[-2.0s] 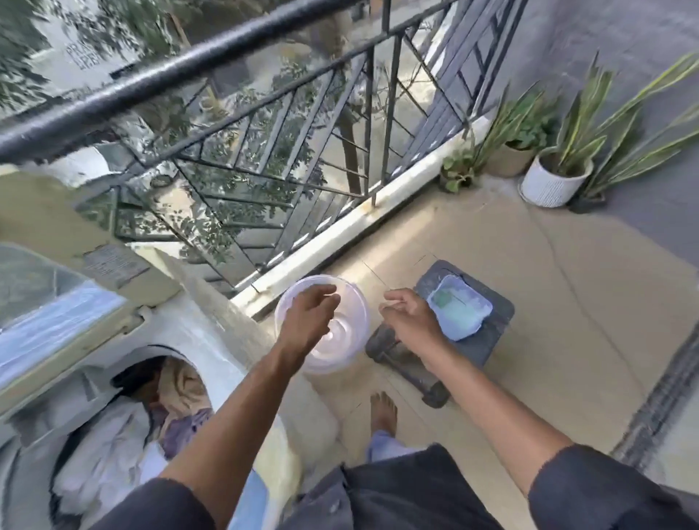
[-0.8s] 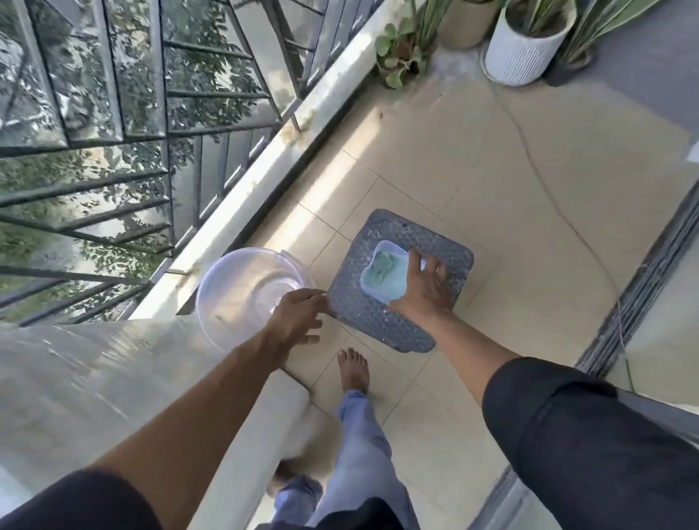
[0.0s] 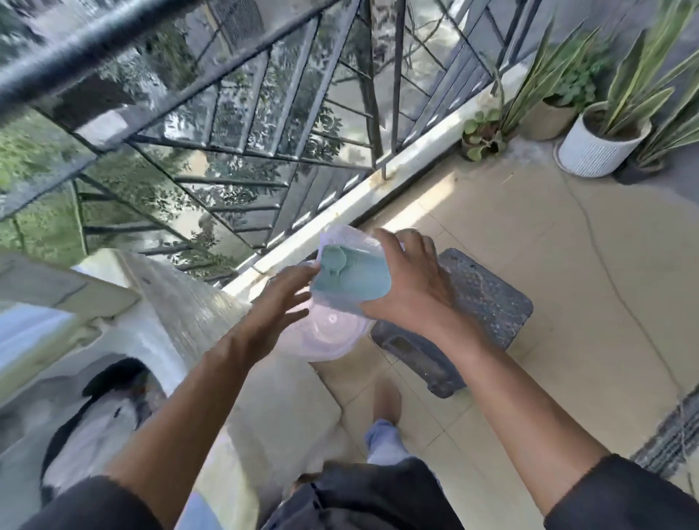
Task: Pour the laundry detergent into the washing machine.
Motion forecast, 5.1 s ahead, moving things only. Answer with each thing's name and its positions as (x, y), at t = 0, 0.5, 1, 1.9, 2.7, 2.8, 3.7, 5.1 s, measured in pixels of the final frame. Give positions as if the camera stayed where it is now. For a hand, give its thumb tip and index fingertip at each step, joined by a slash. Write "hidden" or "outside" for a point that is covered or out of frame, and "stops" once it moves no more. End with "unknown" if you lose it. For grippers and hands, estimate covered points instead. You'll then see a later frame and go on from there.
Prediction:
translucent plastic detergent tub: (352, 271) (7, 421) outside outside outside outside outside outside
small green measuring scoop: (333, 262) (108, 361) (14, 468) (9, 523) (7, 514) (14, 516) (10, 518) (20, 504)
left hand: (319, 265)/(325, 265) (56, 403)/(99, 355) outside outside outside outside outside outside
right hand: (362, 307)/(374, 237) (74, 438)/(104, 287) outside outside outside outside outside outside

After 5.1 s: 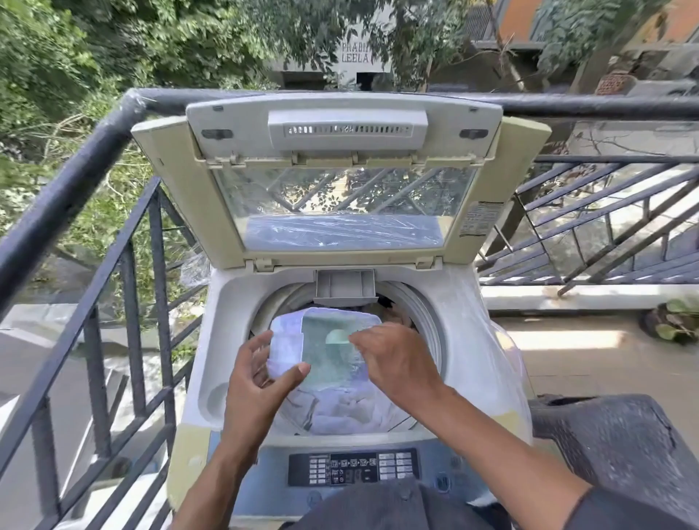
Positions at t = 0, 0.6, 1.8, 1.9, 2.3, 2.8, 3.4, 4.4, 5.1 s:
translucent plastic detergent tub: (321, 350) (310, 346) (308, 334) (308, 334) (304, 333) (301, 336) (304, 336) (307, 338) (309, 344)
small green measuring scoop: (339, 338) (329, 368) (349, 282) (346, 279) (333, 279) (334, 279) (335, 277) (363, 275) (327, 328)
left hand: (305, 373)/(275, 331) (316, 372)/(279, 343) (282, 344)/(264, 334) (284, 341)/(264, 334) (281, 344)/(262, 335) (280, 346)/(259, 338) (284, 346)/(263, 338) (285, 346)/(264, 337) (298, 355)/(274, 344)
right hand: (375, 347)/(363, 352) (333, 367)/(331, 362) (375, 289)/(374, 285) (370, 281)/(369, 280) (351, 275)/(348, 274) (351, 275)/(349, 270) (346, 272)/(344, 264) (386, 280)/(373, 276) (352, 337)/(339, 334)

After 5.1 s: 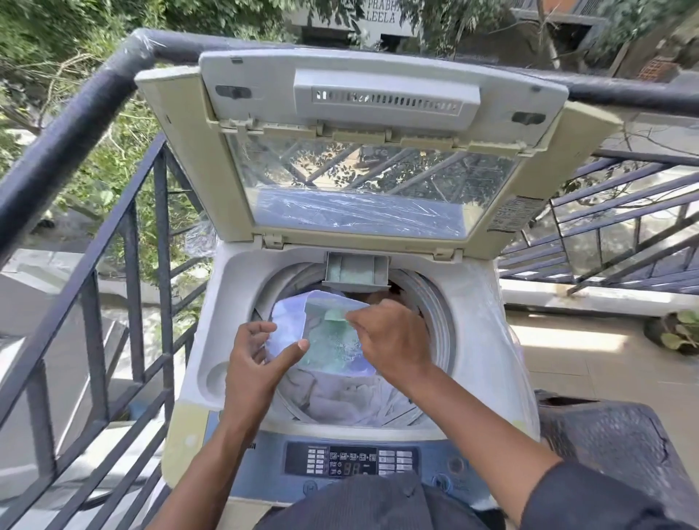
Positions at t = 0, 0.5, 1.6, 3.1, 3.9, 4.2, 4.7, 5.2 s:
translucent plastic detergent tub: (317, 333) (320, 337) (310, 317) (310, 325) (314, 329) (322, 330) stops
small green measuring scoop: (336, 316) (325, 359) (365, 264) (382, 264) (337, 333) (333, 344) (338, 327) (323, 346)
left hand: (305, 345)/(280, 329) (309, 352)/(279, 337) (294, 328)/(269, 323) (291, 333)/(267, 329) (299, 340)/(275, 329) (307, 344)/(283, 329) stops
right hand: (362, 328)/(349, 323) (345, 351)/(341, 346) (389, 264)/(387, 263) (404, 272)/(395, 263) (354, 333)/(348, 328) (351, 336)/(342, 334) (366, 335)/(351, 330) (349, 341)/(341, 342)

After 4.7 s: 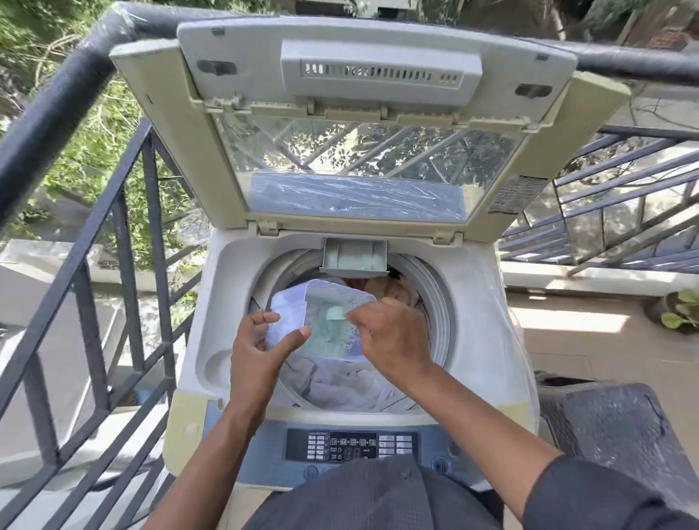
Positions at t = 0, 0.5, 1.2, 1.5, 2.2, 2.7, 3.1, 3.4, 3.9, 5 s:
translucent plastic detergent tub: (320, 320) (321, 318) (317, 314) (315, 314) (312, 317) (318, 318) (318, 323) (342, 329) (412, 333) (675, 387)
small green measuring scoop: (336, 315) (321, 334) (341, 323) (368, 268) (365, 254) (370, 239) (369, 265) (352, 342) (414, 359) outside
left hand: (307, 333)/(282, 318) (309, 332)/(284, 316) (305, 324)/(273, 315) (300, 323)/(271, 315) (296, 324)/(268, 320) (297, 325)/(272, 322) (294, 331)/(273, 329) (312, 341)/(300, 337) (390, 347)/(370, 330) (698, 399)/(683, 366)
right hand: (365, 322)/(349, 317) (348, 329)/(339, 330) (367, 315)/(364, 310) (395, 271)/(397, 267) (385, 254)/(380, 254) (390, 250)/(386, 258) (398, 263)/(397, 257) (386, 325)/(376, 318) (430, 400)/(471, 288) outside

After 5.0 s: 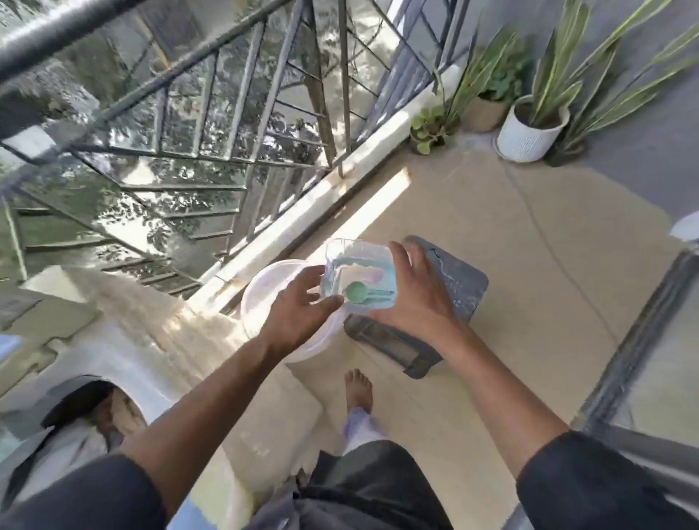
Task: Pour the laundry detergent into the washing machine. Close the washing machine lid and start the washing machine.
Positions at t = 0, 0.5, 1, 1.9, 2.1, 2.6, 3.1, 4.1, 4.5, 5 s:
translucent plastic detergent tub: (359, 276) (421, 281) (426, 288) (422, 298) stops
small green measuring scoop: (362, 293) (421, 288) (422, 295) hidden hidden hidden hidden hidden hidden hidden
grey detergent dispenser drawer: (3, 443) (3, 443) (3, 443) (3, 443) (3, 443) (3, 443) (2, 444) outside stops
left hand: (339, 299)/(327, 273) (423, 293)/(402, 275) (415, 300)/(405, 279) (140, 391)/(147, 370) (52, 462)/(61, 439) outside/(8, 491) outside/(24, 466) outside outside outside/(0, 447)
right hand: (353, 311)/(386, 245) (420, 306)/(446, 262) (423, 312)/(452, 269) (186, 361)/(183, 351) (109, 412)/(106, 400) (38, 456)/(58, 437) (47, 442)/(49, 442) (7, 426)/(24, 427) (13, 423)/(23, 427) (10, 418)/(24, 421)

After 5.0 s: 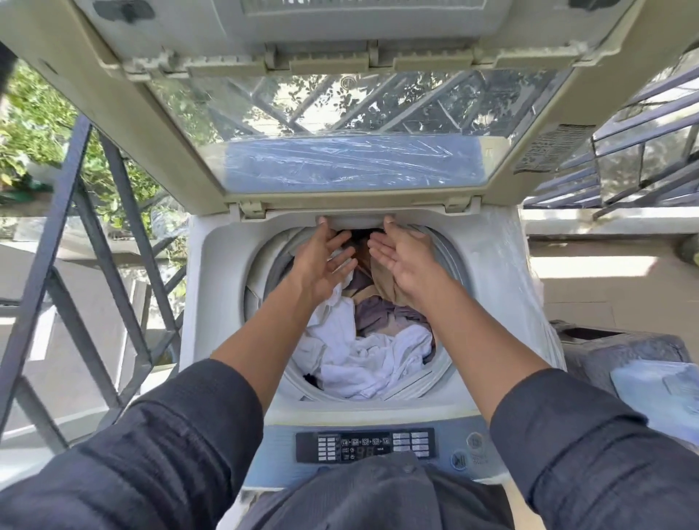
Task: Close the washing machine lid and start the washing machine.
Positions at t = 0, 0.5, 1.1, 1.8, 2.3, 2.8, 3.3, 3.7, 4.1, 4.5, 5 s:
grey detergent dispenser drawer: (356, 220) (358, 240) (358, 240) (358, 240) hidden hidden hidden hidden hidden hidden hidden
folding washing machine lid with window: (355, 104) (355, 104) (356, 110) (356, 139) (353, 248) (356, 291) stops
left hand: (328, 218)/(340, 230) (331, 244)/(338, 247) outside (381, 51)/(309, 64) (385, 381)/(347, 319) (369, 451)/(351, 400) (377, 498)/(355, 394) (381, 505)/(358, 390) (382, 501)/(357, 388) (403, 506)/(397, 438) (364, 450)/(399, 440)
right hand: (381, 220)/(379, 229) (394, 227)/(390, 237) outside (420, 50)/(472, 61) (404, 368)/(421, 323) (381, 427)/(405, 402) (382, 404)/(392, 394) (378, 403)/(391, 396) (385, 410)/(390, 397) (427, 474)/(440, 419) (459, 492)/(482, 442)

